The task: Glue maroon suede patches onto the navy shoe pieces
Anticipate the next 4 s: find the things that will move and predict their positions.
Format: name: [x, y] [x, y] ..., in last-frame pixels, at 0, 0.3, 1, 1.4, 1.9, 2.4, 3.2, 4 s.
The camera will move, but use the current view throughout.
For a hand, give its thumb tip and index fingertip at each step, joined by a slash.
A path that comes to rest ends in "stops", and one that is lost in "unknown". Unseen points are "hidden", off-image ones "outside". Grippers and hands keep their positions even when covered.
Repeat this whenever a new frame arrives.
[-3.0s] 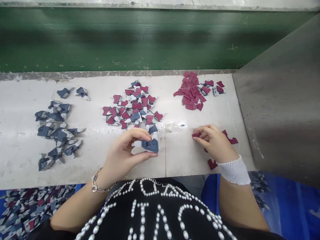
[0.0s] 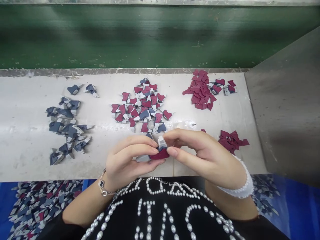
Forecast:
navy and gray shoe piece: [159, 148] [160, 150] [156, 143] [157, 149] [166, 157] [157, 141] hidden hidden
maroon suede patch: [159, 155] [160, 156] [156, 149] [158, 156] [164, 162] [155, 142] hidden hidden
clear plastic glue bottle: [186, 125] [186, 125] [186, 125] [186, 125] [186, 125] [186, 125] [191, 121] hidden
navy and gray shoe piece: [91, 89] [91, 89] [91, 89] [91, 89] [91, 89] [91, 89] [104, 96] [157, 145]
left hand: [163, 157]/[157, 152] [163, 157]/[158, 153] [158, 153]/[153, 140] [163, 158]/[160, 146] [175, 175]/[170, 156] [166, 150]/[158, 139] [100, 95]/[97, 92] [163, 158]/[160, 125]
right hand: [165, 148]/[161, 149] [167, 150]/[166, 153] [165, 150]/[155, 138] [170, 154]/[154, 147] [168, 162]/[163, 161] [182, 158]/[178, 147] [185, 125]/[186, 115] unknown

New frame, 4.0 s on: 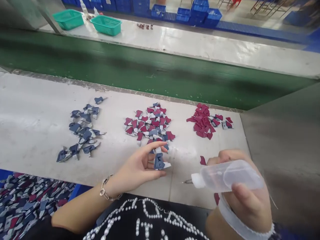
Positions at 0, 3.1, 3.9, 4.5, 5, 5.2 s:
clear plastic glue bottle: hidden [211, 213] [222, 179] [184, 147] stops
navy and gray shoe piece: [159, 161] [157, 162] [154, 163] [150, 158] [159, 163] [159, 163]
maroon suede patch: [202, 161] [202, 161] [202, 161] [204, 160] [201, 158] [195, 173]
left hand: [166, 173]/[168, 143] [165, 170]/[163, 148] [166, 177]/[158, 155] [166, 168]/[160, 156] [173, 174]/[167, 161] [170, 173]/[166, 160]

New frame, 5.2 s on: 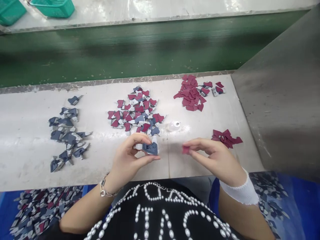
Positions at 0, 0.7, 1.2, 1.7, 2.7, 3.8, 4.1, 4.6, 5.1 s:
navy and gray shoe piece: [150, 148] [146, 145] [146, 145] [147, 147] [151, 152] [150, 154] [148, 155] [147, 155] [147, 164]
maroon suede patch: [186, 149] [149, 151] [147, 147] [148, 152] [150, 159] [150, 162] [147, 162] [146, 161] [147, 159]
left hand: [158, 156]/[150, 145] [149, 149]/[144, 143] [151, 152]/[145, 146] [151, 157]/[145, 151] [155, 162]/[150, 162] [153, 165]/[150, 162] [152, 169]/[147, 162] [151, 167]/[142, 160] [152, 171]/[138, 162]
right hand: [187, 149]/[182, 146] [155, 151]/[159, 151] [150, 148]/[158, 143] [151, 145]/[148, 145] [158, 153]/[153, 150] [158, 156]/[153, 154] [155, 158]/[150, 155] [152, 163]/[145, 146] [160, 168]/[140, 155]

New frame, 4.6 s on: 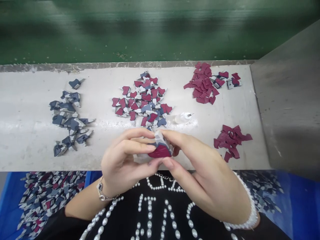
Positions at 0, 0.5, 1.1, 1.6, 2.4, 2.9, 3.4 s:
clear plastic glue bottle: [182, 119] [182, 119] [182, 119] [182, 119] [183, 122] [216, 149] hidden
navy and gray shoe piece: [159, 145] [158, 155] [160, 142] [161, 143] hidden hidden hidden
maroon suede patch: [160, 152] [161, 149] [161, 146] [161, 141] hidden hidden hidden
navy and gray shoe piece: [75, 83] [75, 83] [75, 83] [75, 83] [111, 103] [135, 117] [153, 158]
left hand: [162, 159]/[155, 151] [163, 162]/[148, 152] [163, 152]/[160, 137] [160, 144]/[160, 139] [77, 76]/[70, 70] [121, 120]/[123, 107] [162, 177]/[148, 152]
right hand: [166, 155]/[158, 136] [173, 161]/[151, 145] [168, 148]/[161, 135] [164, 140]/[164, 137] [178, 116]/[179, 116] [218, 155]/[200, 128] outside/[245, 218]

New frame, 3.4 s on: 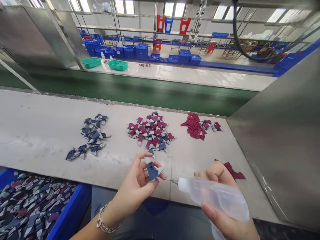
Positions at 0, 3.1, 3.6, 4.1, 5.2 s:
clear plastic glue bottle: [215, 195] hidden hidden [221, 181] [182, 146]
navy and gray shoe piece: [153, 171] [160, 175] [162, 179] [153, 175] [163, 173]
left hand: [160, 177]/[152, 155] [166, 182]/[160, 159] [168, 185]/[163, 162] [164, 183]/[154, 169] [166, 177]/[163, 170]

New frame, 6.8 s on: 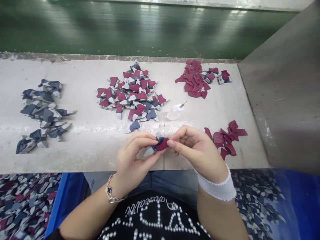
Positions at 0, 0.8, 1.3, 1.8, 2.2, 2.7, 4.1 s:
navy and gray shoe piece: [157, 143] [158, 149] [156, 149] [156, 158] [158, 154] [161, 160] [156, 151]
maroon suede patch: [162, 144] [159, 157] [156, 154] [158, 165] [159, 160] hidden [156, 157]
left hand: [160, 150]/[156, 142] [161, 159]/[157, 156] [160, 160]/[151, 152] [163, 168]/[161, 146] [163, 166]/[160, 142] [159, 168]/[161, 151] [159, 166]/[155, 145]
right hand: [164, 144]/[172, 144] [160, 150]/[158, 146] [167, 155]/[154, 139] [173, 164]/[152, 154] [168, 160]/[153, 148] [169, 167]/[157, 157] [162, 156]/[152, 146]

